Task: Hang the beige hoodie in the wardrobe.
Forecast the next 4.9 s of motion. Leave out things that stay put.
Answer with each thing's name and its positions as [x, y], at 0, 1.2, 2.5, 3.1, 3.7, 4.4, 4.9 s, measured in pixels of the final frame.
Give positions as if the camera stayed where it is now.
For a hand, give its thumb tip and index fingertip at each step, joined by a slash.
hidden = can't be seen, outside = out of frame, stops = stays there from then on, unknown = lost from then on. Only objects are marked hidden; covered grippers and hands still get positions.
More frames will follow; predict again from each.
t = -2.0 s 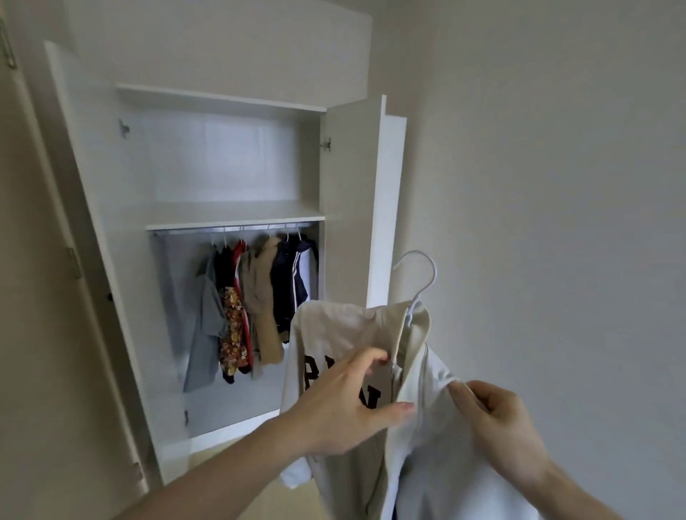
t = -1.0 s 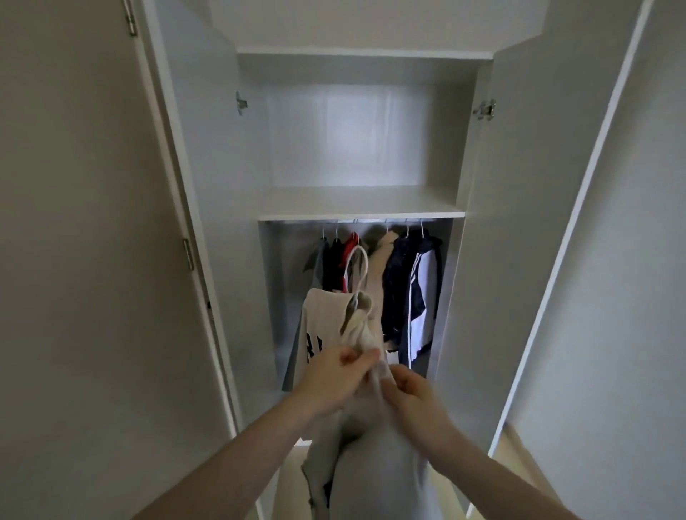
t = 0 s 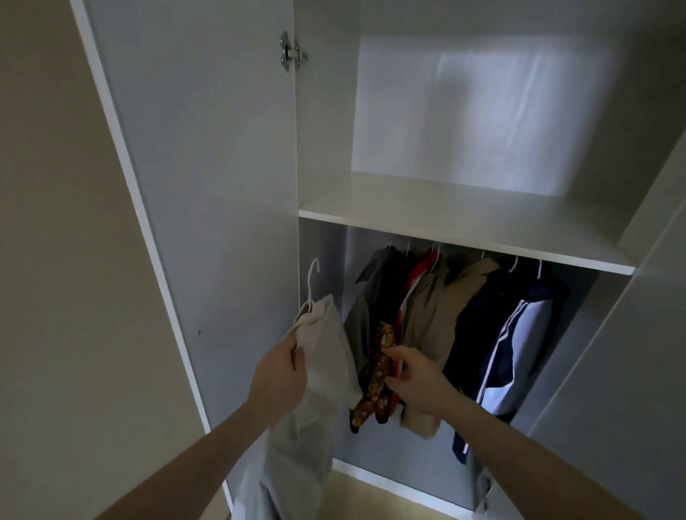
beige hoodie on a white hanger: [305, 413] [321, 373] [345, 343] [339, 344] [334, 338] stops
grey jacket: [364, 316] [378, 304] [379, 302] [376, 307] [365, 306] stops
left hand: [299, 343]/[305, 340] [323, 300]/[327, 305] [362, 262]/[362, 266] [361, 260]/[361, 263] [342, 306]/[343, 299] [270, 381]/[273, 365] [198, 355]/[158, 324]
right hand: [388, 378]/[385, 353] [400, 307]/[396, 307] [387, 302]/[387, 305] [386, 302]/[381, 302] [378, 315]/[374, 307] [359, 378]/[361, 357] [329, 412]/[336, 384]

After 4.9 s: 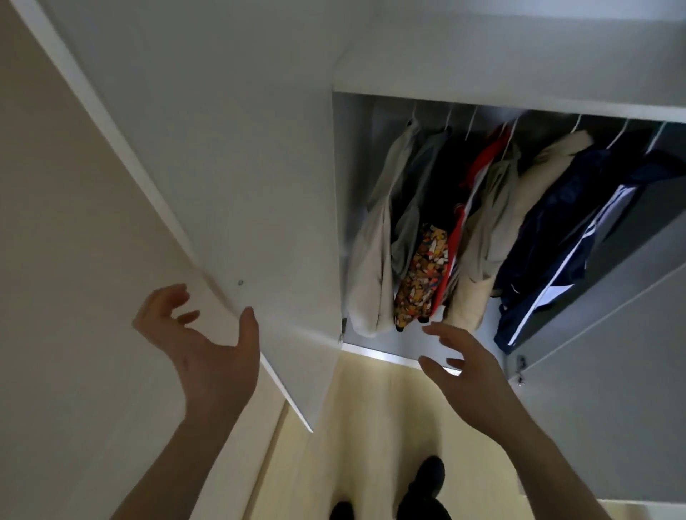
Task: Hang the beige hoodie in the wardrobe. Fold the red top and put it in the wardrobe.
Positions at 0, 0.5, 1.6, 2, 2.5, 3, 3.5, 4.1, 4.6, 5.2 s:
white wardrobe door: [252, 172] [278, 166] [406, 92] [417, 97] [414, 82] [415, 57] [414, 40] [422, 34] [426, 31] [553, 336]
white wardrobe door: [611, 386] [611, 386] [611, 386] outside outside outside outside outside outside outside
left hand: [249, 315]/[185, 287] [292, 320]/[272, 285] [502, 237]/[504, 228] [502, 217]/[501, 217] [511, 189]/[514, 180] [510, 174]/[507, 177] [509, 167]/[507, 167] [499, 177]/[498, 182] [509, 173]/[503, 179] outside
right hand: [422, 359]/[426, 326] [510, 418]/[522, 385] outside outside outside [642, 259]/outside [554, 193]/[655, 144] [554, 218]/[613, 154] [568, 232]/[619, 166] outside

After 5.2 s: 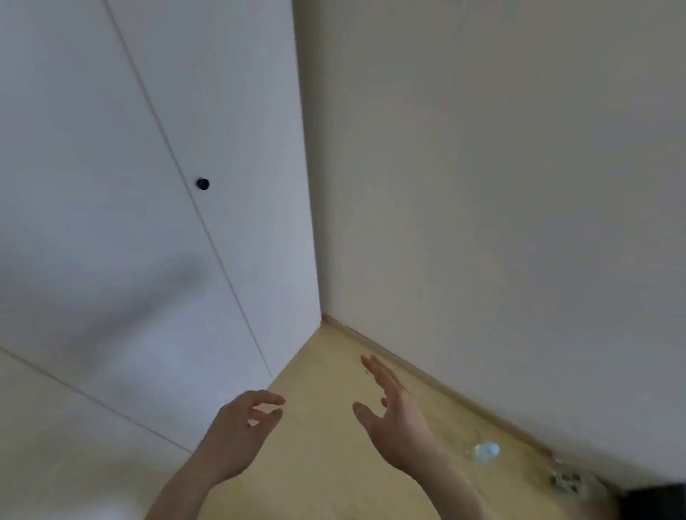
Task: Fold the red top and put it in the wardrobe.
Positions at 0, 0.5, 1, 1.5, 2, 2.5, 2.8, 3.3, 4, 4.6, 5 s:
left hand: [279, 410]/[287, 405] outside unknown
right hand: [357, 404]/[363, 355] outside unknown

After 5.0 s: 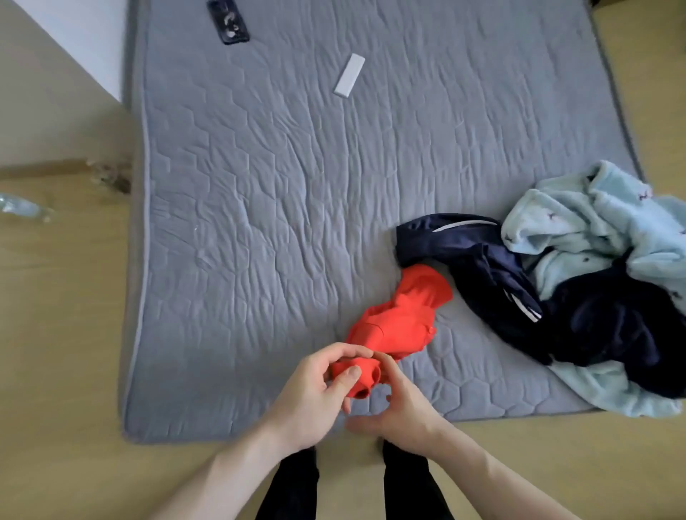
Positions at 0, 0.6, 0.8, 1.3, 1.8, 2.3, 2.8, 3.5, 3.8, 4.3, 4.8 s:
red polo top: [391, 327] [283, 275] [236, 151] [263, 182] [305, 291] [294, 302] [297, 291] [301, 284] [289, 291] [249, 328] [287, 374]
left hand: [354, 367]/[371, 359] [181, 246]/[179, 208] [97, 83]/[78, 14] [153, 257]/[98, 243] [133, 301]/[122, 299] [115, 369]/[106, 360] [158, 342]/[155, 327] [223, 353]/[221, 345] [195, 335]/[186, 337] outside [52, 307]/[53, 344]
right hand: [350, 422]/[359, 361] [261, 230]/[256, 217] [245, 68]/[212, 37] [355, 219]/[327, 223] [422, 327]/[413, 332] [428, 346]/[408, 353] [404, 328]/[403, 308] [349, 327]/[344, 331] [378, 287]/[373, 296] [485, 243]/[469, 271] [374, 237]/[380, 258]

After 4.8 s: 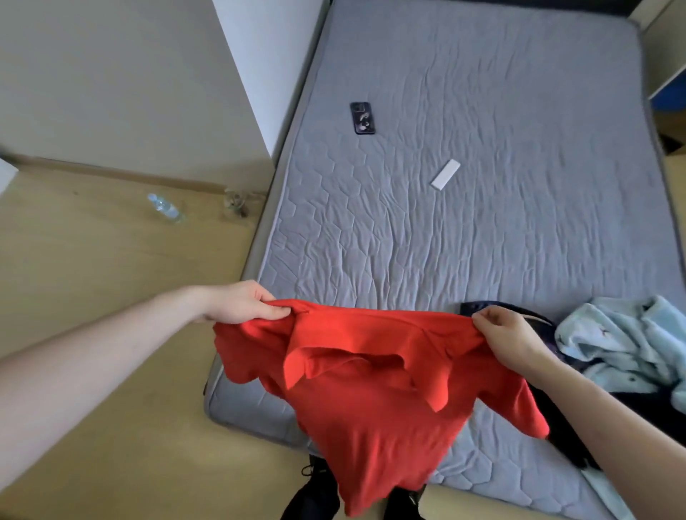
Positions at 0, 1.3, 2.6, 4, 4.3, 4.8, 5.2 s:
red polo top: [375, 397] [359, 343] [368, 356] [387, 355] [398, 363] [389, 365] [398, 366]
left hand: [293, 311]/[274, 330] [282, 302]/[272, 301] [336, 428]/[334, 412] [386, 294]/[385, 287] [438, 316]/[434, 301] [336, 433]/[321, 418] [391, 458]/[395, 446]
right hand: [473, 317]/[477, 333] [395, 267]/[394, 267] [365, 408]/[363, 404] [423, 350]/[425, 342] [446, 366]/[445, 356] [428, 405]/[428, 395] [429, 433]/[429, 428]

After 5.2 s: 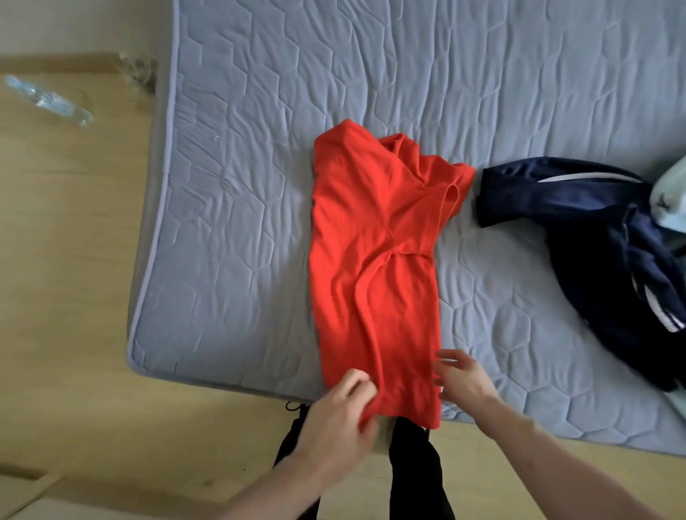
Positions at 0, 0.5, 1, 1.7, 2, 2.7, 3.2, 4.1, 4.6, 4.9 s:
red polo top: [377, 279] [387, 274] [394, 281] [394, 271] [390, 269] [380, 273] [384, 280] [382, 194] [380, 203] [382, 203]
left hand: [370, 418]/[374, 401] [409, 434]/[417, 419] [400, 247]/[385, 237] [358, 211]/[354, 197] [366, 203]/[379, 177] [316, 246]/[316, 237] [371, 399]/[365, 399] [324, 154]/[332, 155] [378, 172]/[394, 128] [400, 129]/[391, 131]
right hand: [434, 368]/[434, 360] [435, 351]/[436, 345] [407, 344]/[415, 351] [433, 216]/[462, 209] [436, 191]/[444, 185] [395, 256]/[388, 216] [409, 388]/[414, 386] [437, 150]/[419, 169] [408, 242]/[442, 242] [391, 247]/[420, 261]

